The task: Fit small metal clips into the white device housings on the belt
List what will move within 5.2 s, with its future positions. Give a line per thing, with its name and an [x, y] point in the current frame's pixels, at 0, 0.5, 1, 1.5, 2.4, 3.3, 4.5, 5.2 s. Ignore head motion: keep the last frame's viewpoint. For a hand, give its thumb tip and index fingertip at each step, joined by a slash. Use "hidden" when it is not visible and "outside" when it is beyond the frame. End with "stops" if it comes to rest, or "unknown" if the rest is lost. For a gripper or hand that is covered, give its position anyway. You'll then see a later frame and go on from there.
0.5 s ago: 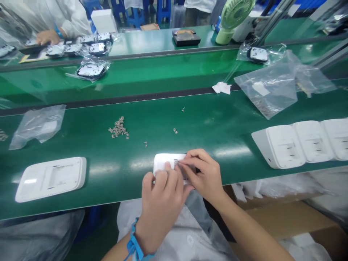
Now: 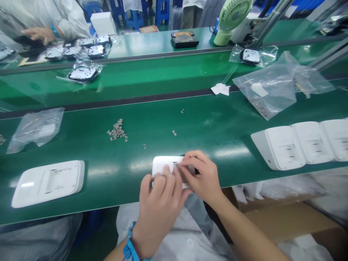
white device housing: [172, 172] [173, 172] [172, 173] [172, 173] [97, 178] stops
white device housing: [279, 148] [279, 148] [279, 148] [279, 148] [279, 148] [212, 169] [200, 170] [203, 171]
left hand: [188, 188]/[178, 170] [188, 188]/[178, 167] [187, 192]/[177, 173] [187, 193]/[176, 174] [111, 189]/[100, 178] [212, 192]/[206, 171] [220, 190]/[207, 165] [219, 200]/[208, 171]
right hand: [184, 163]/[180, 167] [185, 166]/[181, 166] [187, 169]/[178, 169] [183, 162]/[176, 159] [188, 114]/[183, 116] [229, 170]/[224, 168] [215, 167]/[211, 165] [216, 163]/[211, 161]

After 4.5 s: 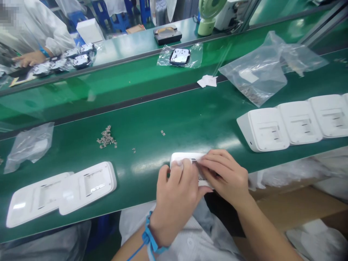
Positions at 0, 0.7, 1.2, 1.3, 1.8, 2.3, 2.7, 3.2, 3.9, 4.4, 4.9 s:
white device housing: [190, 169] [193, 170] [162, 181] [149, 181] [139, 177] stops
white device housing: [264, 130] [264, 130] [264, 130] [264, 130] [261, 129] [231, 165] [213, 165] [215, 164] [215, 164] [207, 166] [189, 168]
left hand: [210, 188]/[195, 163] [209, 198]/[197, 170] [176, 201]/[163, 178] [163, 197]/[151, 177] [198, 191]/[191, 177] [238, 197]/[226, 168] [232, 197]/[217, 169] [235, 189]/[220, 159] [237, 189]/[218, 158] [238, 214]/[206, 166] unknown
right hand: [203, 164]/[197, 164] [205, 160]/[198, 159] [164, 137]/[165, 137] [161, 133]/[161, 136] [264, 125]/[255, 125] [247, 162]/[243, 163] [227, 155]/[223, 158] [231, 155]/[223, 156] [227, 161]/[220, 163] [213, 156]/[209, 151] [138, 148]/[140, 153]

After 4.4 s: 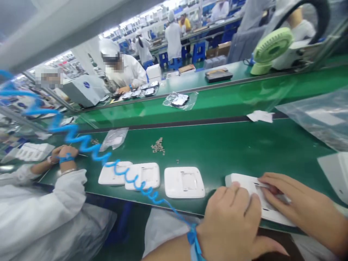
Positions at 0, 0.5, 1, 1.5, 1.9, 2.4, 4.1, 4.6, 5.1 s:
white device housing: [258, 197] [244, 192] stops
small metal clip: [178, 161] [178, 161] [177, 155] [178, 152] [177, 149] hidden hidden hidden hidden
right hand: [267, 190]/[262, 183] [185, 158]/[186, 163] [180, 156]/[177, 158] [181, 156]/[180, 154] [178, 147]/[176, 150] [166, 150]/[166, 153] [147, 148]/[149, 150] [116, 135]/[119, 132] [116, 133]/[119, 130]

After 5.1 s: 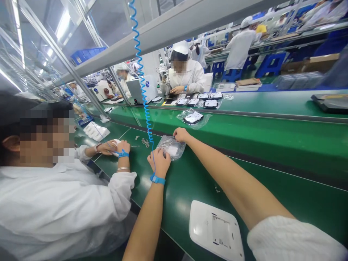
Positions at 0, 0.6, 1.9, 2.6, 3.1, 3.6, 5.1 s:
bunch of small metal clips: hidden hidden hidden [176, 128] outside outside outside
left hand: [167, 153]/[164, 151] [167, 155]/[165, 155] [160, 155]/[157, 149] [161, 149]/[157, 147] [182, 152]/[180, 151] outside outside
right hand: [171, 139]/[173, 137] [165, 148]/[163, 142] [163, 136]/[163, 137] [172, 121]/[172, 124] [345, 192]/outside outside unknown

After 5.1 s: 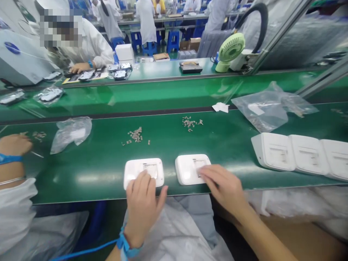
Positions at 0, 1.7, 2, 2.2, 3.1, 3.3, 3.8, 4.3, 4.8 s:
white device housing: [144, 174] [67, 172] stops
white device housing: [193, 169] hidden [96, 156] stops
white device housing: [273, 152] [249, 150] [200, 157] [182, 161] [178, 164] [179, 164] [179, 166] [180, 167] [155, 177]
right hand: [207, 176]/[199, 173] [247, 160]/[245, 159] [206, 169]/[201, 168] [192, 168]/[188, 170] [190, 165]/[185, 165] [190, 166]/[188, 163] [191, 167]/[185, 165] [191, 163]/[185, 157] [164, 156]/[163, 157]

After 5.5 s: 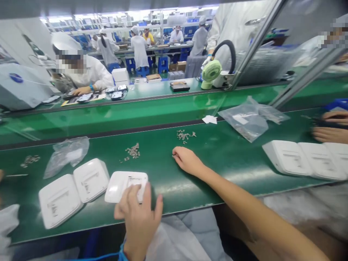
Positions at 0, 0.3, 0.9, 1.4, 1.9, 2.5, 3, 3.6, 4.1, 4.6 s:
white device housing: [127, 188] [127, 187] [127, 187] [127, 187] [127, 187] [127, 187] [127, 187] [127, 187] [127, 187] [142, 197]
white device housing: [287, 157] [287, 157] [287, 157] [287, 157] [257, 160] [203, 184] [200, 182] [201, 180] [198, 184] [179, 181]
left hand: [156, 195]/[150, 185] [192, 185]/[183, 170] [182, 170]/[177, 161] [181, 170]/[178, 161] [190, 173]/[188, 163] [205, 202]/[197, 185] [213, 202]/[201, 180] [214, 203]/[201, 180] [181, 204]/[173, 187] [147, 218]/[147, 205]
right hand: [174, 157]/[172, 156] [193, 140]/[191, 138] [189, 139]/[188, 140] [225, 142]/[223, 141] [259, 165]/[255, 164] [209, 180]/[203, 180] [208, 180]/[202, 179] [209, 184]/[201, 181] [206, 179]/[200, 175] [190, 179]/[190, 174]

